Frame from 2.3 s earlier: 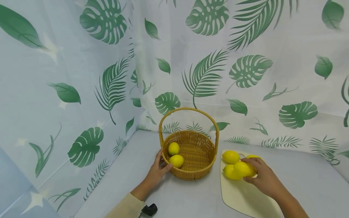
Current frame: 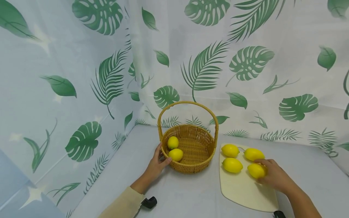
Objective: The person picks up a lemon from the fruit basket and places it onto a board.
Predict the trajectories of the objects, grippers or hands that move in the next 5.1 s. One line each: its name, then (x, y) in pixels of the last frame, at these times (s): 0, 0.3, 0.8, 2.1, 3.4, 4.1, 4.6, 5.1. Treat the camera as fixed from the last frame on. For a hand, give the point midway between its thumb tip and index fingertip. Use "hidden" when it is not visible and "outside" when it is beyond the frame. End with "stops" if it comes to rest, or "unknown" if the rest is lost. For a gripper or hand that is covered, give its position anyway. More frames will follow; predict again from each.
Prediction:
right hand: (260, 171) (260, 169) (256, 165) (206, 153) (185, 152) (181, 154) (183, 155) (185, 153)

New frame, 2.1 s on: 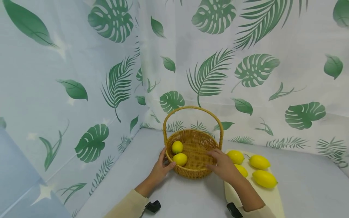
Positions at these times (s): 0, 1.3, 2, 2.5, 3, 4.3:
yellow lemon: (180, 159) (180, 159) (179, 159) (180, 160) (183, 158) (198, 157)
right hand: (210, 158) (189, 156) (185, 158) (187, 159) (189, 157) (202, 157)

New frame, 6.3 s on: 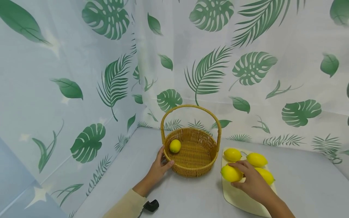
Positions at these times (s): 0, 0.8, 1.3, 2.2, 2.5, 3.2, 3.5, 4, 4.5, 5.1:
yellow lemon: (231, 173) (236, 183) (235, 185) stops
right hand: (234, 173) (240, 183) (241, 187) (238, 185) (235, 181) (218, 169) (211, 163) (197, 158) (191, 156) (186, 152)

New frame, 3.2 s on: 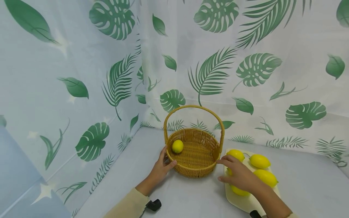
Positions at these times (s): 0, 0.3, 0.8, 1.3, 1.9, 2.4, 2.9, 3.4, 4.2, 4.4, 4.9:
yellow lemon: (178, 146) (178, 146) (178, 146) (178, 146) (178, 146) (178, 146) (176, 149) (178, 150) (183, 154) (186, 155) (190, 155)
right hand: (221, 169) (214, 164) (200, 159) (194, 156) (188, 152) (185, 150) (181, 150) (184, 149) (187, 152) (189, 152) (196, 153)

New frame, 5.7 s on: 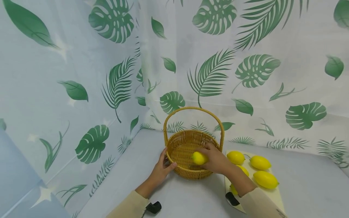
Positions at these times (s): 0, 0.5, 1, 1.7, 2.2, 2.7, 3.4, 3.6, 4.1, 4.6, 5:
yellow lemon: (200, 158) (206, 157) (213, 158) (228, 166) (238, 171) (253, 178) (266, 190) (269, 193) (270, 197) stops
right hand: (204, 158) (208, 156) (216, 159) (230, 166) (240, 171) (254, 180) (267, 191) (269, 194) (271, 199) stops

